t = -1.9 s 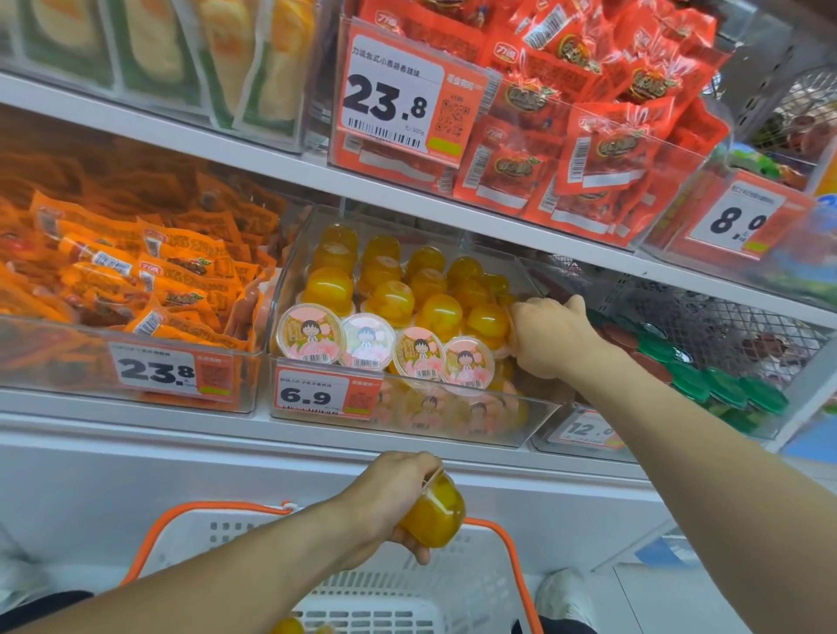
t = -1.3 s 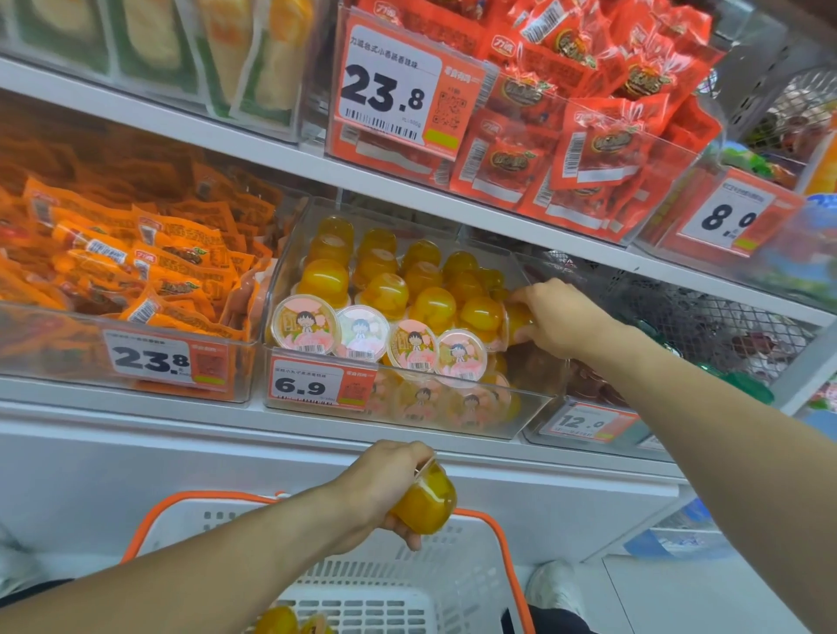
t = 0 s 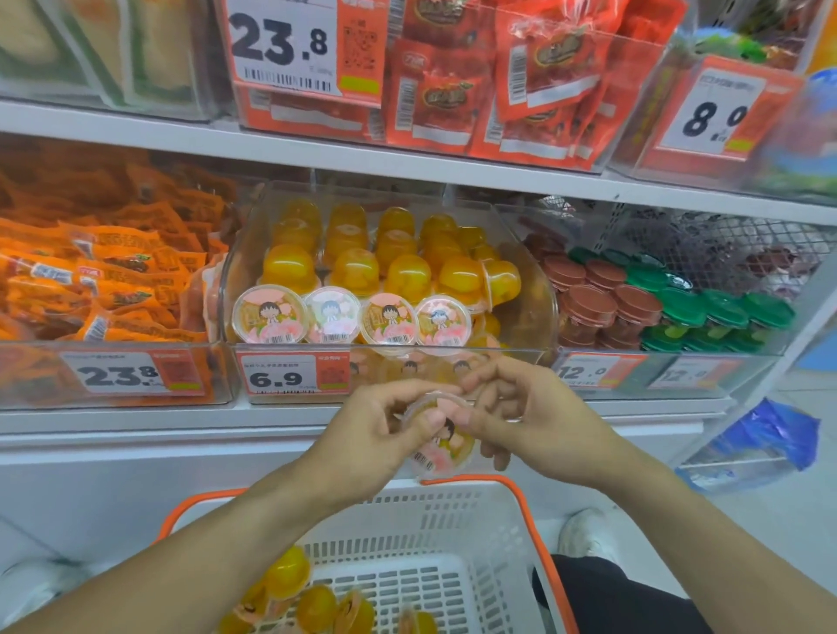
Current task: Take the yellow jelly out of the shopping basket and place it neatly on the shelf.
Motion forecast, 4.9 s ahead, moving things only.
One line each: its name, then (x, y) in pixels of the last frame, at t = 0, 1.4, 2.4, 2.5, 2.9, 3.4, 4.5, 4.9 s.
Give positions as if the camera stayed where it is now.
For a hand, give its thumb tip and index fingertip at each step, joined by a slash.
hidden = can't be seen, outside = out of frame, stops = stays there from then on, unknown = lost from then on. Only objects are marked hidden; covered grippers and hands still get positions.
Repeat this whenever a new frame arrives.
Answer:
yellow jelly cup: (438, 434) (503, 325) stops
yellow jelly cup: hidden hidden hidden outside outside outside (322, 391) (289, 325)
yellow jelly cup: hidden hidden outside outside outside outside (250, 542) (212, 463)
left hand: (446, 408)/(460, 397) (430, 412)/(451, 407) (314, 578)/(311, 581) outside/(292, 607) outside/(314, 627) outside (290, 402)/(312, 457) (253, 346)/(266, 396)
right hand: (454, 414)/(464, 395) (513, 297)/(512, 305) outside outside outside outside (334, 404)/(347, 376) (309, 351)/(322, 320)

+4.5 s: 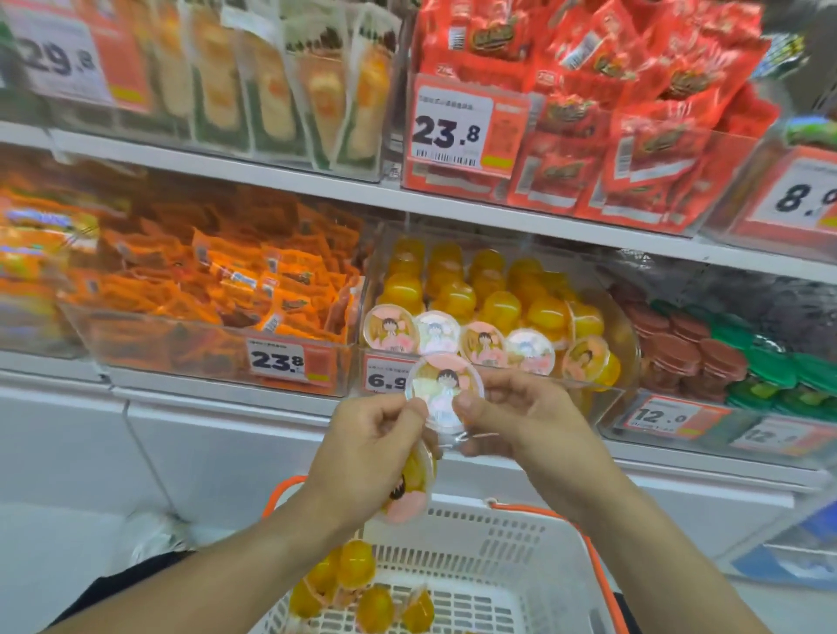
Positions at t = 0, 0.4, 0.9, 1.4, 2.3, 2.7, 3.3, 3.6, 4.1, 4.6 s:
yellow jelly cup: (443, 391) (422, 336) (441, 245) (432, 244) stops
yellow jelly cup: (408, 484) (391, 425) (426, 417) (422, 412) (425, 376) (474, 372) (492, 251) (479, 251) stops
left hand: (419, 395)/(433, 441) (398, 349)/(401, 389) (414, 368)/(441, 395) (414, 365)/(445, 397) (428, 345)/(446, 343) (464, 384)/(475, 364) (451, 369)/(444, 338) (456, 376)/(445, 340) (448, 385)/(448, 356) (388, 579)/(378, 590)
right hand: (455, 402)/(459, 383) (434, 359)/(444, 336) (460, 266)/(467, 255) (461, 240)/(458, 259) (430, 323)/(441, 338) (495, 366)/(496, 358) (518, 265)/(520, 260) (496, 247)/(505, 248) (511, 258)/(502, 256) (416, 534)/(414, 539)

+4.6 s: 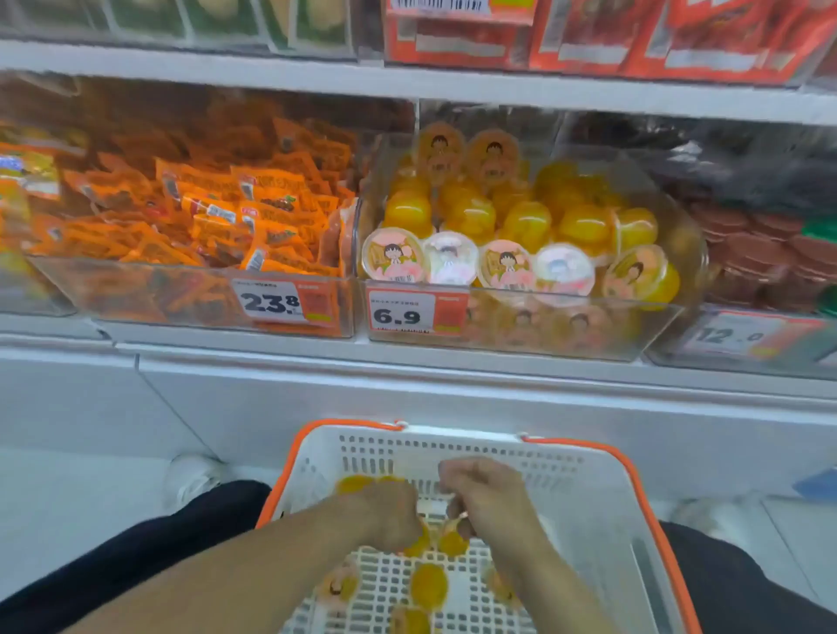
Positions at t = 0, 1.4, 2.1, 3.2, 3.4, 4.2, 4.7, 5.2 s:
yellow jelly cup: (501, 584) (455, 545) (510, 308) (544, 159) stops
yellow jelly cup: hidden (368, 580) (484, 394) (509, 385) (498, 378) (513, 321) (602, 258) (595, 160)
left hand: (416, 519)/(407, 528) (426, 544)/(417, 583) (491, 327)/(474, 354) (476, 293)/(530, 349) (473, 296)/(520, 349) (535, 336)/(500, 292) (521, 311)/(531, 293) (534, 340)/(544, 354)
right hand: (441, 477)/(438, 481) (461, 567)/(452, 524) (547, 326)/(551, 331) (598, 137)/(593, 153) (589, 148)/(586, 165) (569, 305)/(553, 291) (628, 271)/(633, 259) (614, 170)/(611, 169)

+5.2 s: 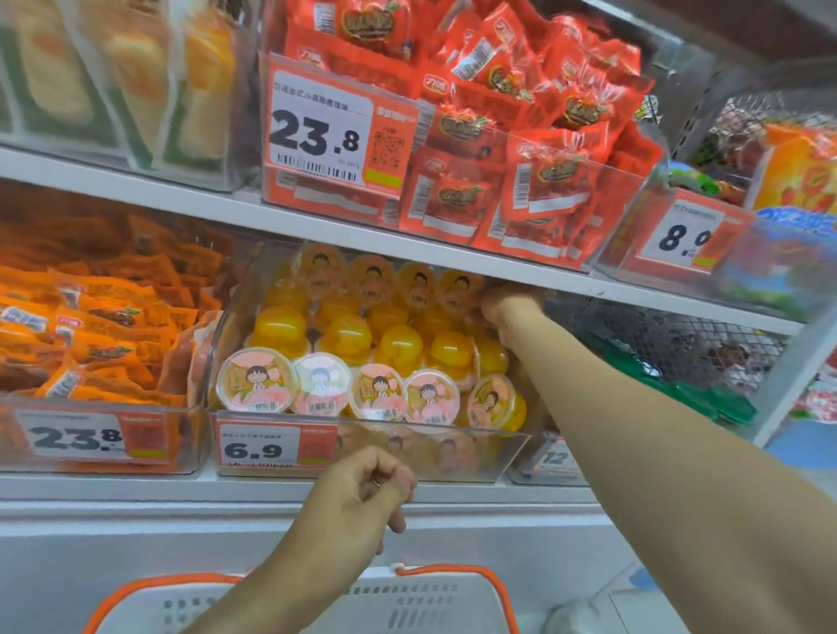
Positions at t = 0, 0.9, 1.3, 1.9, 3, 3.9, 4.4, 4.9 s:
yellow jelly cup: hidden hidden hidden hidden outside (305, 610) (347, 520) (376, 435)
yellow jelly cup: hidden hidden hidden hidden outside outside (274, 582) (337, 540)
left hand: (403, 474)/(411, 492) (405, 481)/(414, 496) (406, 482)/(413, 496) (401, 491)/(406, 513) outside outside (323, 528)/(287, 549) (354, 462)/(332, 508)
right hand: (475, 301)/(473, 300) (498, 306)/(491, 299) (498, 307)/(494, 299) (392, 320)/(397, 310) outside (296, 595)/outside (362, 451)/(327, 527) (392, 432)/(399, 403)

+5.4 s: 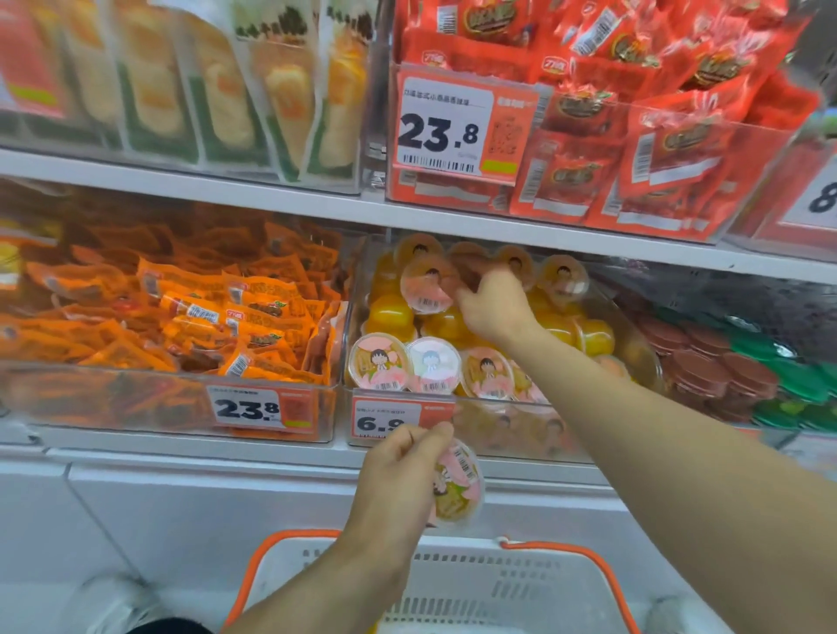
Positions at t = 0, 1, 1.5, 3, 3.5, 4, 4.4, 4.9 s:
yellow jelly cup: (452, 482) (473, 489) (508, 335) (483, 288) stops
yellow jelly cup: outside outside outside outside outside outside (497, 585) (567, 468)
yellow jelly cup: (360, 625) (360, 625) (360, 625) (360, 625) (360, 625) (354, 615) (411, 608) (527, 550)
left hand: (451, 420)/(447, 456) (495, 459)/(470, 453) (459, 395)/(463, 370) (432, 529)/(447, 541) outside/(357, 588) (374, 604)/(362, 598) (421, 561)/(445, 603) (577, 474)/(546, 480)
right hand: (449, 280)/(446, 259) (498, 482)/(499, 465) (527, 342)/(541, 339) (496, 458)/(495, 471) outside outside (500, 569)/(487, 579) (574, 473)/(564, 442)

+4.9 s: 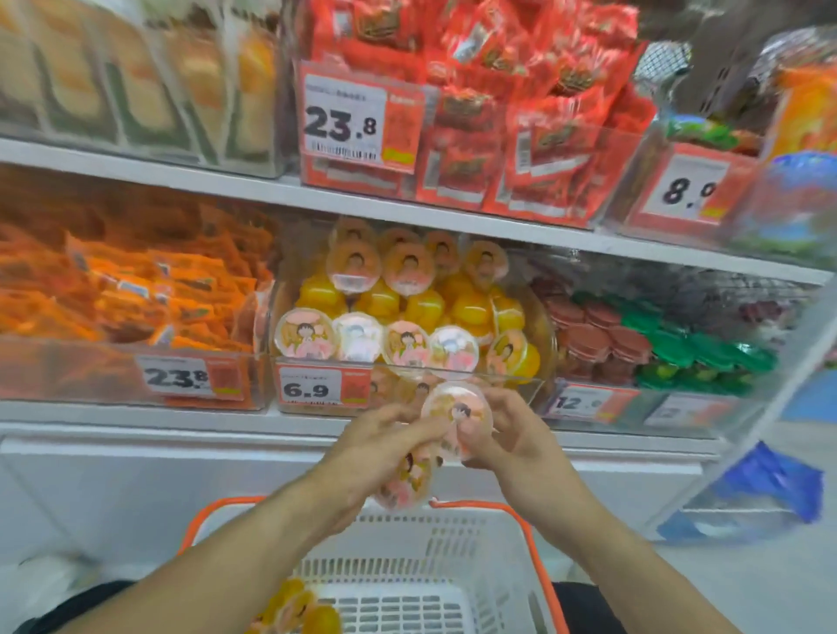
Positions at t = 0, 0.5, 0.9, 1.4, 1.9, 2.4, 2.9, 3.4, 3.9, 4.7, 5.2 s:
yellow jelly cup: (456, 418) (468, 280) (457, 277) stops
yellow jelly cup: (407, 478) (401, 427) (387, 394) (385, 390) (431, 378) (507, 280) stops
yellow jelly cup: (322, 621) (322, 621) (322, 621) (322, 621) (322, 621) (322, 621) (322, 621) (322, 621) (322, 621) outside (414, 497)
yellow jelly cup: (250, 576) (250, 576) (250, 576) (250, 576) (250, 576) (250, 576) (250, 576) (250, 576) (250, 576) (297, 586) (362, 528)
left hand: (460, 420)/(443, 431) (400, 371)/(422, 409) (381, 368)/(410, 379) (384, 367)/(409, 373) (431, 345)/(426, 331) (419, 376)/(421, 360) (412, 387)/(426, 385) (414, 424)/(425, 436) outside/(276, 583) (301, 616)/(291, 626) (319, 511)/(292, 515)
right hand: (459, 420)/(458, 398) (486, 272)/(489, 265) (473, 268)/(469, 261) (481, 267)/(482, 264) (452, 378)/(453, 367) (525, 272)/(526, 269) (530, 286)/(533, 280) (509, 296)/(499, 287) outside (356, 614)/outside (408, 473)/(381, 481)

